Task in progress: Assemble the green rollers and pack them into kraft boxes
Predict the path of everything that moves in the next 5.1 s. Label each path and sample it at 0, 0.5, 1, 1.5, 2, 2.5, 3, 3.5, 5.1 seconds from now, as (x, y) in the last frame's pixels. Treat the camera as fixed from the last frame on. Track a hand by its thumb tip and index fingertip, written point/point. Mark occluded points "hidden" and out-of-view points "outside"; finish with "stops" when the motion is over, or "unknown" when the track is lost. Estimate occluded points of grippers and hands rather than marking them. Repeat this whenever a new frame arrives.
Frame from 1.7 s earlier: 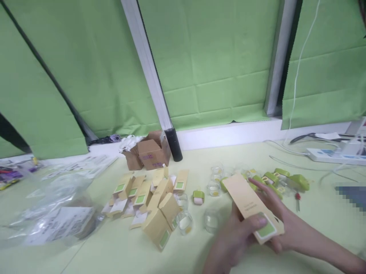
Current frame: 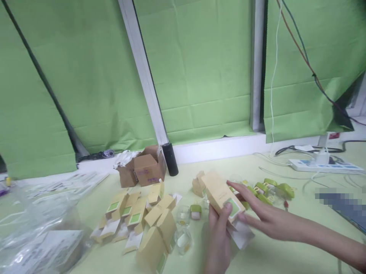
kraft box with green label: (224, 199) (240, 211) (242, 215) (242, 214) (185, 168) (185, 184) stops
kraft box with green label: (161, 209) (161, 209) (161, 209) (161, 209) (162, 196) (163, 185) (222, 200) (249, 235) (221, 169)
left hand: (228, 201)/(221, 191) (242, 218)/(260, 216) (240, 216)/(253, 212) (249, 228)/(251, 218) (182, 193)/(175, 183) (166, 176)/(163, 172) (217, 197)/(232, 198) (237, 223)/(259, 220) (160, 187)/(157, 184)
right hand: (242, 222)/(230, 185) (253, 239)/(237, 239) (257, 253)/(244, 242) (255, 241)/(248, 197) (188, 170)/(187, 161) (193, 171)/(190, 162) (238, 249)/(226, 238) (272, 268)/(257, 271) (219, 165)/(221, 159)

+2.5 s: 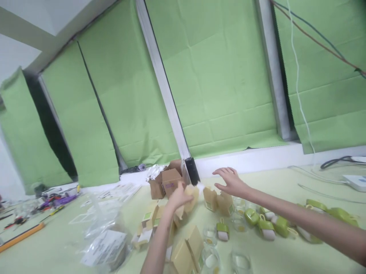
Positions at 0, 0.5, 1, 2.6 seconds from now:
kraft box with green label: (189, 198) (249, 218) (285, 261) (247, 183)
left hand: (192, 189)/(188, 186) (242, 214)/(260, 218) (267, 245)/(296, 247) (187, 200)/(183, 197)
right hand: (216, 185)/(212, 176) outside/(254, 258) outside (245, 179)/(246, 173)

